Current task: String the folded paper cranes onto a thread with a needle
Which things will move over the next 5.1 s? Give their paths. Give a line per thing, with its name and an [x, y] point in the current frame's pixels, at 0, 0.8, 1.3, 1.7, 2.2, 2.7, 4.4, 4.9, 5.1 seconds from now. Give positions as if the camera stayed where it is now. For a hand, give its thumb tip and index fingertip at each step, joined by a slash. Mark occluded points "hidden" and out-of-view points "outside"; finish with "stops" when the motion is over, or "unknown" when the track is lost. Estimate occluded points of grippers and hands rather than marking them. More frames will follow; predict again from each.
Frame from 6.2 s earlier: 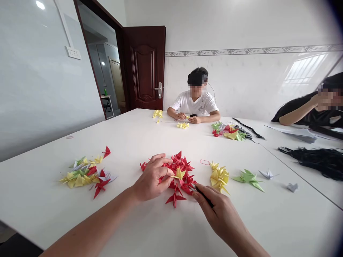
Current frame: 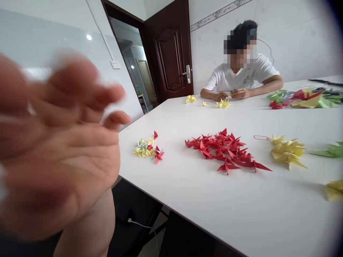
black thread snips: hidden hidden [249, 173] [280, 156] [276, 164] [262, 165] [269, 162] [296, 154] [306, 151]
yellow paper crane: hidden [148, 151] [174, 140] [247, 151] [244, 157] [238, 149] [237, 151] hidden hidden

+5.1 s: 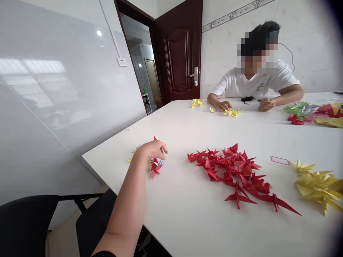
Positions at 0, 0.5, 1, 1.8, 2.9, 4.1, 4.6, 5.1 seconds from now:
black thread snips: outside outside outside [303, 216] [292, 205] [289, 206] [312, 209] [335, 210]
white paper crane: [164, 164] [162, 165] [262, 177] [291, 206] [284, 192] [278, 195] [289, 189] [302, 194]
left hand: [165, 159]/[168, 155] [163, 160]/[168, 157] [234, 160]/[233, 144] [282, 203]/[285, 195] [258, 182]/[263, 177] [260, 188]/[271, 187] [259, 184]/[268, 184] [269, 199]/[286, 196]

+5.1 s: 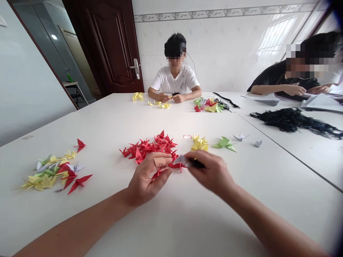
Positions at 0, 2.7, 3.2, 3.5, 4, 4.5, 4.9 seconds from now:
black thread snips: [195, 163] hidden [189, 173] [188, 173] [187, 167] [183, 167] [181, 170]
white paper crane: [181, 161] hidden [244, 146] stops
yellow paper crane: hidden [140, 152] [168, 169] [169, 170] [164, 165] stops
left hand: [168, 171]/[173, 165] [140, 150]/[139, 139] [169, 172]/[170, 160] [168, 173]/[170, 162] [169, 169]/[167, 160] [166, 169]/[165, 159] [168, 171]/[166, 164]
right hand: [193, 161]/[186, 157] [207, 142]/[208, 138] [179, 171]/[175, 169] [178, 173]/[175, 172] [181, 170]/[179, 163] [182, 171]/[177, 165] [180, 173]/[174, 166]

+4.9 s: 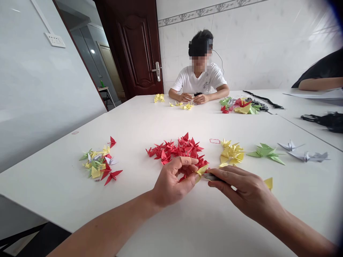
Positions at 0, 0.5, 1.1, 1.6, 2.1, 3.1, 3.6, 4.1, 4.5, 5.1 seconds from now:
black thread snips: [214, 178] [215, 178] [214, 178] [214, 179] [227, 172] [251, 159] [253, 159] [255, 159] [254, 159] [251, 162]
yellow paper crane: [202, 171] [202, 171] [202, 172] [202, 172] [200, 167] [235, 165] [234, 167] stops
small red paper crane: [112, 142] [112, 142] [112, 142] [112, 142] [112, 142] [112, 142] [112, 142] [112, 142] [112, 142] [122, 144]
left hand: [200, 177]/[197, 168] [200, 177]/[198, 169] [200, 177]/[198, 170] [200, 178]/[197, 172] [198, 172]/[196, 166] [187, 166]/[186, 142] [145, 132]/[149, 135] [121, 148]/[120, 146] [121, 151]/[121, 151] [120, 148]/[123, 144]
right hand: [214, 181]/[205, 172] [214, 181]/[205, 172] [214, 181]/[205, 172] [212, 180]/[204, 173] [216, 176]/[212, 166] [237, 158]/[239, 160] unknown

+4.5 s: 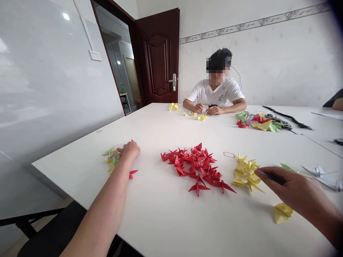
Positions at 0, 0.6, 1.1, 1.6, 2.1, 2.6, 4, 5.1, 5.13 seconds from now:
black thread snips: [273, 177] [270, 179] [269, 179] [255, 189] [238, 198] [252, 205] [239, 188] [247, 185] [247, 185]
yellow paper crane: hidden hidden hidden [203, 167] [220, 188] [224, 179] [219, 175] stops
small red paper crane: [132, 141] [139, 144] stops
left hand: [138, 151]/[138, 151] [138, 148]/[141, 145] [136, 141]/[137, 133] [208, 163]/[207, 151] [231, 181]/[223, 166] [231, 181]/[227, 170] [227, 183]/[223, 167] [226, 175]/[220, 163] [227, 177]/[221, 164]
right hand: [257, 174]/[259, 176] [254, 175]/[256, 176] [254, 179]/[255, 176] [238, 182]/[232, 172] [228, 194]/[218, 185] [238, 193]/[231, 186] [228, 185]/[225, 182] [234, 184]/[234, 179] [234, 184]/[233, 178]

